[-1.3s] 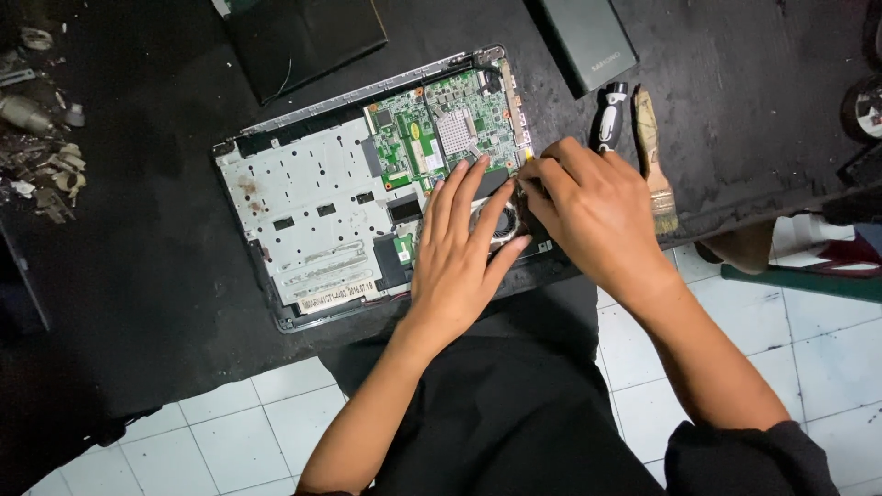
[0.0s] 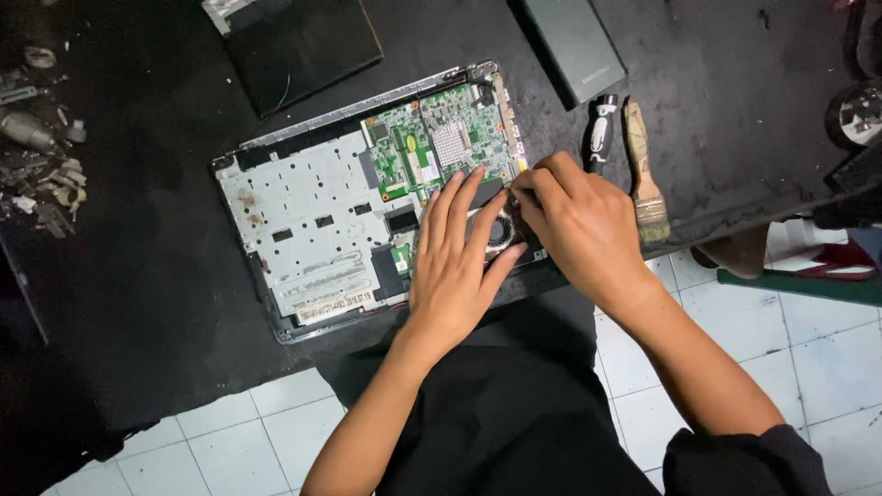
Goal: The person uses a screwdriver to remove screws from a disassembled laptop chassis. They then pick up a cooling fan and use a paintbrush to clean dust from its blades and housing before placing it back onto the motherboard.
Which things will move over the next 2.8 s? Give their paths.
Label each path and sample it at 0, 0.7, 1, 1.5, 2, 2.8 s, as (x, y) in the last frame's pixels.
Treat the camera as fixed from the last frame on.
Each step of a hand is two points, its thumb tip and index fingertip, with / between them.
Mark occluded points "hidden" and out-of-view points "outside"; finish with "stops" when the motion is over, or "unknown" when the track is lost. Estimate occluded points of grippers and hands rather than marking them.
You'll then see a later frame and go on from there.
black and white screwdriver: (599, 135) (599, 135) (599, 135) (599, 135) (615, 135) outside
left hand: (523, 246)/(505, 197) (500, 236)/(498, 199) (497, 228)/(500, 197) (496, 226)/(495, 203) (496, 229)/(494, 206) (487, 227)/(490, 204)
right hand: (528, 190)/(526, 185) (602, 150)/(607, 142) (588, 160)/(619, 130) (590, 160)/(612, 126) (607, 155)/(631, 115) outside

